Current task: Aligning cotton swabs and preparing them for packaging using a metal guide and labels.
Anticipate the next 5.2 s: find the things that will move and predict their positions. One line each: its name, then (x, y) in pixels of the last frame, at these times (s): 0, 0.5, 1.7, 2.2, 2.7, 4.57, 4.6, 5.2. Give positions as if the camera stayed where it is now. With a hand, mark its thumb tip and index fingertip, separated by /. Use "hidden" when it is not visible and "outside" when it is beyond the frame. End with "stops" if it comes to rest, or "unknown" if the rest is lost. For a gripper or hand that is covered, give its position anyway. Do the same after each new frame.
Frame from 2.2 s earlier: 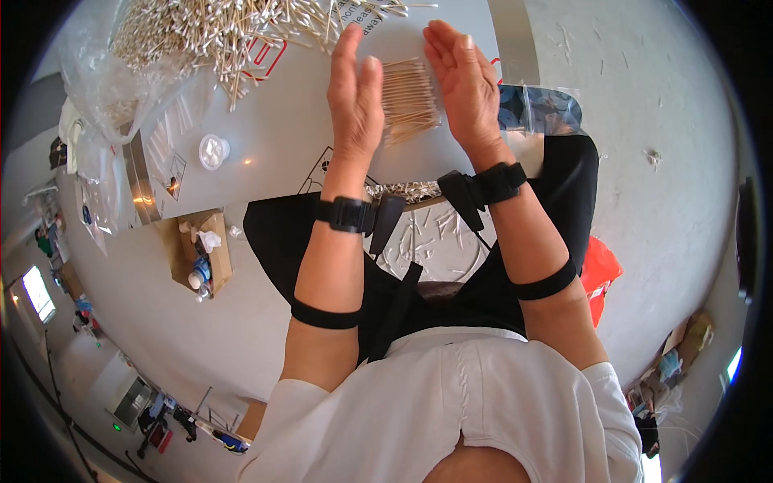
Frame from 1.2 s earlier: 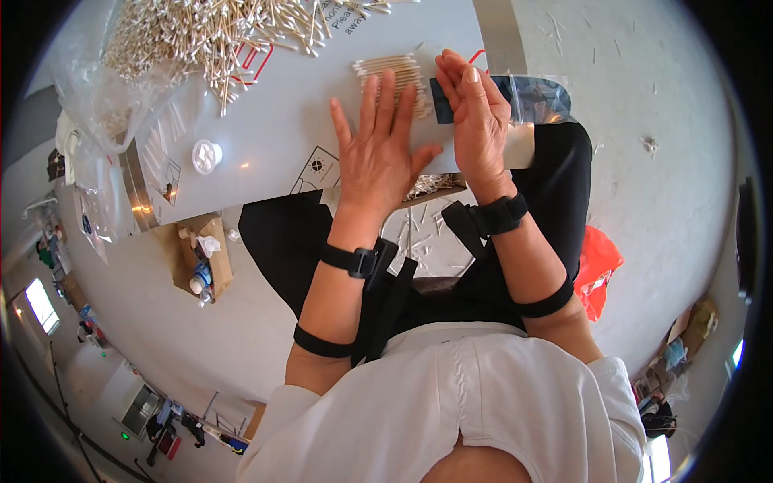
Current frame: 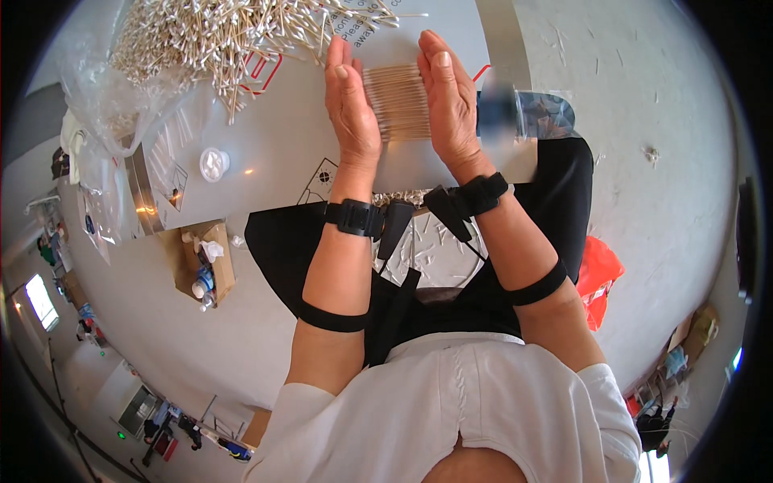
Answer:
row of aligned cotton swabs: (396, 103) (415, 112) (400, 90) stops
left hand: (337, 67)/(336, 37) (439, 145)/(398, 85) (428, 169)/(411, 107) (421, 160)/(387, 110) (427, 168)/(402, 109) (421, 166)/(401, 122) stops
right hand: (441, 56)/(429, 33) (477, 68)/(451, 50) (479, 77)/(457, 61) (440, 118)/(435, 107) (443, 121)/(441, 114) (436, 117)/(437, 113) (436, 118)/(436, 114) (444, 126)/(442, 123)

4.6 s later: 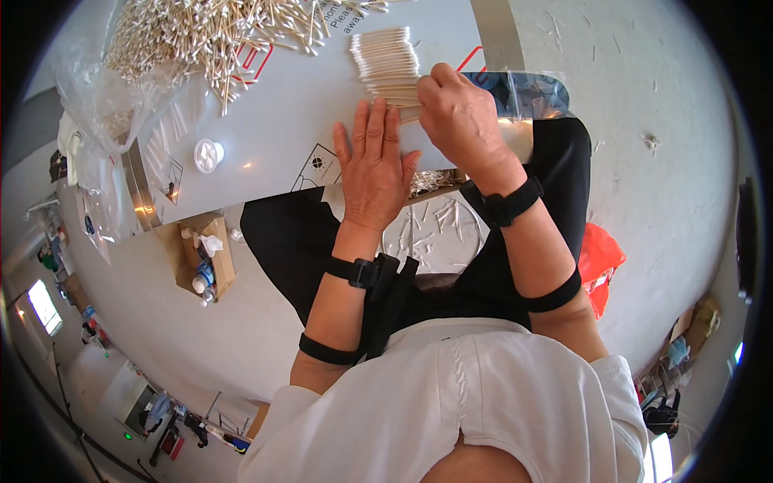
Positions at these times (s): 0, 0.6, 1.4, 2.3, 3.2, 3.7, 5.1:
left hand: (414, 150)/(393, 107) (416, 151)/(391, 109) (344, 80)/(325, 58) (334, 34)/(321, 8) (359, 124)/(332, 86) (340, 136)/(330, 115) (417, 141)/(379, 84)
right hand: (429, 102)/(428, 98) (437, 110)/(434, 107) (449, 63)/(442, 37) (448, 10)/outside (479, 99)/(461, 73) (475, 135)/(463, 123) (443, 147)/(442, 145)

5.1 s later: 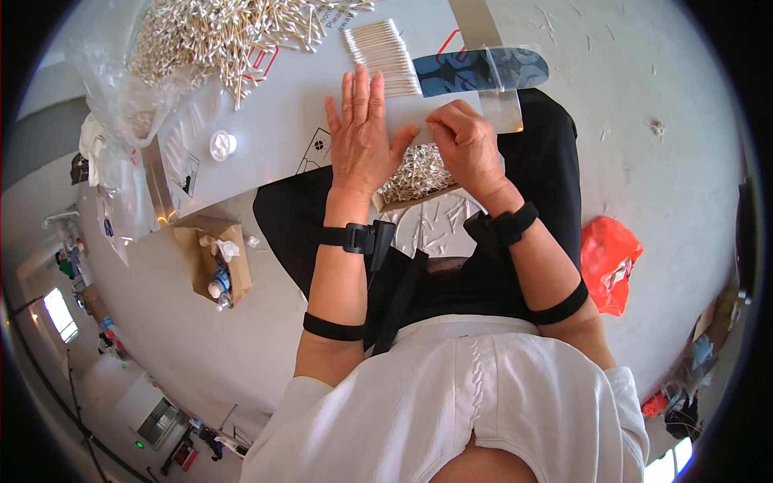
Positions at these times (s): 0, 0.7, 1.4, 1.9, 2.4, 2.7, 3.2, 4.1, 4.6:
row of aligned cotton swabs: (386, 58) (383, 57) (384, 57) (384, 59) (387, 60) (390, 64) (403, 84) (404, 85) (390, 83)
right hand: (435, 126)/(434, 124) (428, 90)/(423, 87) (429, 80)/(421, 72) (426, 80)/(418, 73) (422, 72)/(416, 63) (417, 72)/(416, 65) (414, 56)/(411, 51) (415, 51)/(413, 46) (434, 55)/(427, 39)

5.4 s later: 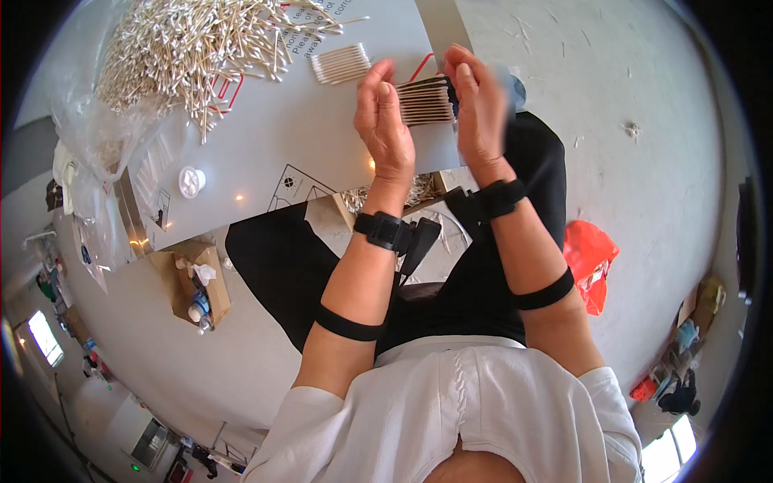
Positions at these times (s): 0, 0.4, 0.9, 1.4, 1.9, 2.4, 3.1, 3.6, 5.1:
row of aligned cotton swabs: (423, 101) (429, 101) (420, 102) (422, 102) (431, 101) (436, 100) (436, 100) (438, 100) (461, 99)
small clear plastic bag: (513, 88) (513, 88) (513, 88) (513, 88) (503, 84) (491, 80) (493, 84) (494, 79) (480, 81)
left hand: (380, 84)/(389, 63) (448, 142)/(413, 81) (357, 95)/(343, 60) (357, 82)/(359, 51) (415, 95)/(382, 55) (456, 144)/(427, 81) (456, 142)/(427, 81) (456, 140)/(428, 81) (482, 132)/(454, 79)
right hand: (460, 66)/(451, 51) (449, 119)/(436, 75) (439, 107)/(434, 68) (457, 71)/(447, 49) (461, 71)/(463, 49) (466, 99)/(471, 99) (455, 113)/(459, 109) (462, 104)/(457, 103) (464, 92)/(478, 94)

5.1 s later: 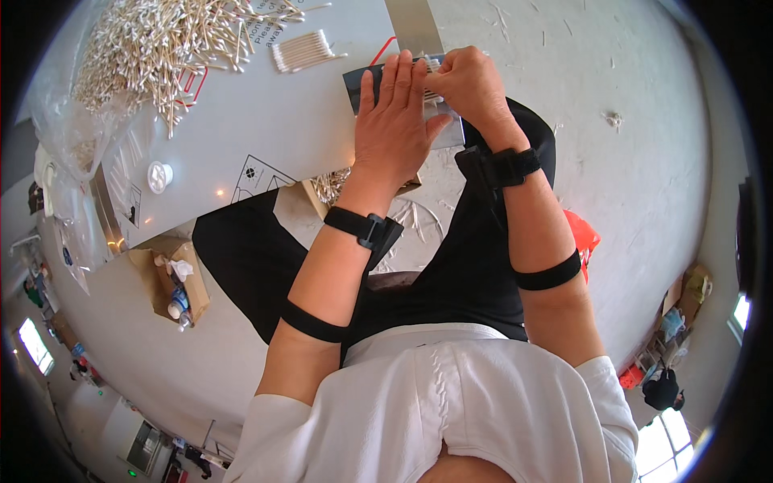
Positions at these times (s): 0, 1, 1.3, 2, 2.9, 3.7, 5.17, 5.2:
row of aligned cotton swabs: (425, 82) (439, 77) (456, 71) (444, 75) (435, 79) stops
dark metal guide plate: (374, 85) (419, 84) (428, 83) (424, 82) (416, 83) stops
small clear plastic bag: (448, 65) (456, 76) (461, 76) (458, 74) (450, 77) stops
thin stack of yellow labels: hidden hidden hidden hidden outside outside (383, 11) (388, 12)
left hand: (449, 116)/(419, 63) (404, 61)/(376, 36) (462, 87)/(417, 36) (408, 70)/(372, 35) (311, 22)/(308, 16) outside outside outside
right hand: (431, 76)/(446, 78) (454, 60)/(453, 63) (460, 60)/(454, 66) (458, 66)/(453, 71) (472, 67)/(460, 75) (429, 3)/outside (395, 16)/outside (399, 21)/(392, 0)

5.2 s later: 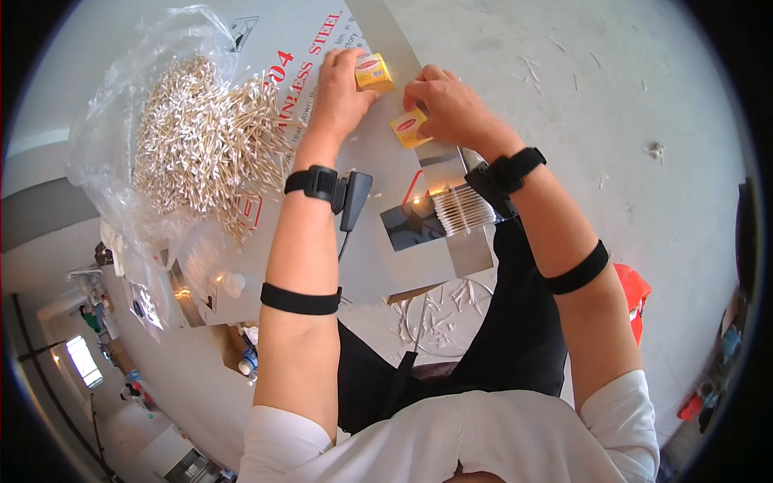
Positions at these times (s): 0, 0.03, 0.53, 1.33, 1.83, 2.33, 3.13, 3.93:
thin stack of yellow labels: (411, 128) (415, 128) (439, 132) (425, 140) (445, 137) (447, 121) (455, 124) (447, 112)
left hand: (377, 86)/(363, 59) (378, 87)/(365, 60) (434, 133)/(427, 117) (409, 135)/(407, 142) (222, 271)/(221, 271) (223, 287)/(224, 290) (388, 126)/(397, 122) (373, 132)/(358, 144)
right hand: (424, 126)/(414, 104) (428, 131)/(418, 109) (436, 139)/(454, 129) (428, 136)/(430, 135) (452, 130)/(453, 134) (453, 117)/(459, 129) (450, 125)/(446, 127) (449, 111)/(444, 113)

